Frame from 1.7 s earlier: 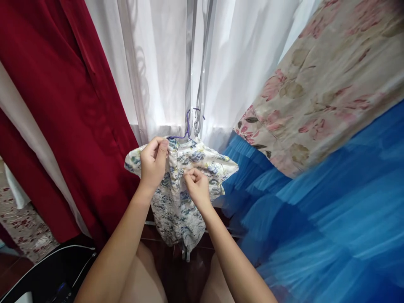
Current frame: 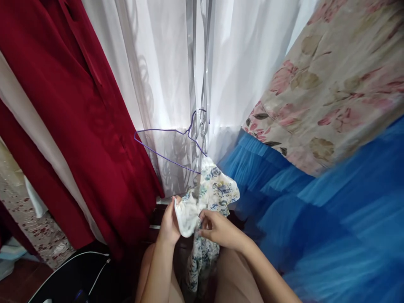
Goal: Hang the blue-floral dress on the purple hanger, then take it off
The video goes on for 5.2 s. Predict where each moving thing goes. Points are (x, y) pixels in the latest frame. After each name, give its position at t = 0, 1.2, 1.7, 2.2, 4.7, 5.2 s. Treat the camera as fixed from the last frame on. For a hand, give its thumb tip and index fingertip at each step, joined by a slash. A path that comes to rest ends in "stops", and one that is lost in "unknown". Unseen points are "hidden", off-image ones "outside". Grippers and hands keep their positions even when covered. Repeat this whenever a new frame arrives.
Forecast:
blue-floral white dress: (206, 210) (199, 201) (208, 184) (208, 201) (189, 204) (203, 202)
purple wire hanger: (183, 141) (183, 141) (183, 141) (183, 141) (208, 136) (212, 134)
left hand: (177, 197)/(180, 206) (158, 197)/(159, 197) (164, 142)/(166, 141) (170, 157)/(173, 148) unknown
right hand: (202, 233)/(201, 225) (216, 156)/(210, 152) (228, 150)/(222, 151) (250, 168)/(231, 172) (237, 152)/(235, 157) (243, 141)/(239, 144)

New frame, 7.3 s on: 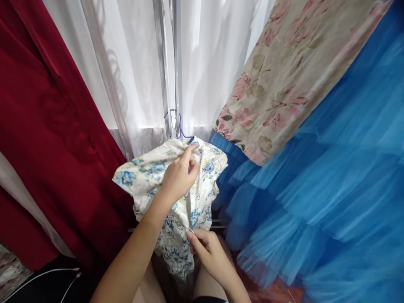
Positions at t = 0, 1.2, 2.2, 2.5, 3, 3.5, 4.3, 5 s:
blue-floral white dress: (180, 200) (181, 193) (181, 194) (180, 190) (180, 194) (174, 192) (184, 181) (181, 186)
left hand: (195, 165)/(198, 149) (181, 239)/(185, 240) (183, 241)/(182, 249) (182, 243)/(183, 243) (186, 250)/(188, 251) (184, 250)/(186, 248) (186, 164)/(186, 168) (180, 154)/(180, 159)
right hand: (189, 235)/(196, 257) (185, 230)/(188, 246) (198, 217)/(199, 231) (183, 235)/(182, 228) (189, 216)/(187, 215) (186, 159)/(184, 158) (191, 160)/(194, 161) (187, 165)/(186, 167)

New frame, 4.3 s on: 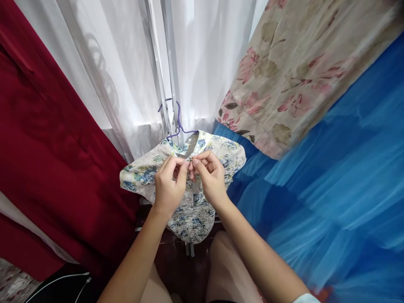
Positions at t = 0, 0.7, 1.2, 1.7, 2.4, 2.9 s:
blue-floral white dress: (187, 187) (184, 194) (184, 189) (201, 194) (210, 259) (192, 286)
left hand: (189, 165)/(189, 170) (179, 154)/(180, 160) (137, 133)/(139, 139) (158, 185)/(159, 189) (213, 236)/(218, 231) (171, 284)/(160, 286)
right hand: (194, 160)/(198, 161) (190, 166)/(188, 168) (186, 183)/(190, 190) (201, 215)/(203, 222) (215, 222)/(190, 235) outside/(210, 290)

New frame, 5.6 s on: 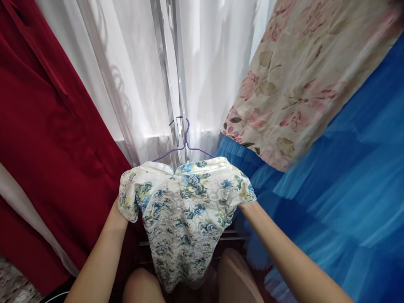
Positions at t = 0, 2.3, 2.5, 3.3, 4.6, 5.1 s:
blue-floral white dress: (186, 215) (178, 228) (170, 224) (185, 208) (178, 201) (197, 274)

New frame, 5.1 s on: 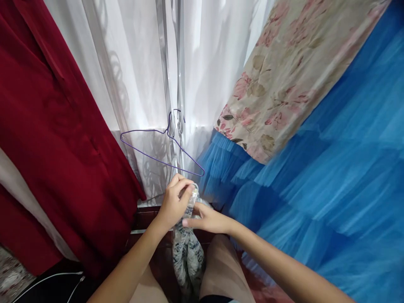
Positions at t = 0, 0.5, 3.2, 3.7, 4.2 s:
blue-floral white dress: (187, 240) (205, 213) hidden hidden (176, 194)
left hand: (191, 184)/(193, 186) (185, 208)/(185, 212) unknown
right hand: (185, 225)/(181, 214) (217, 160)/(218, 161) (230, 215)/(239, 190) (225, 236)/(230, 222) unknown

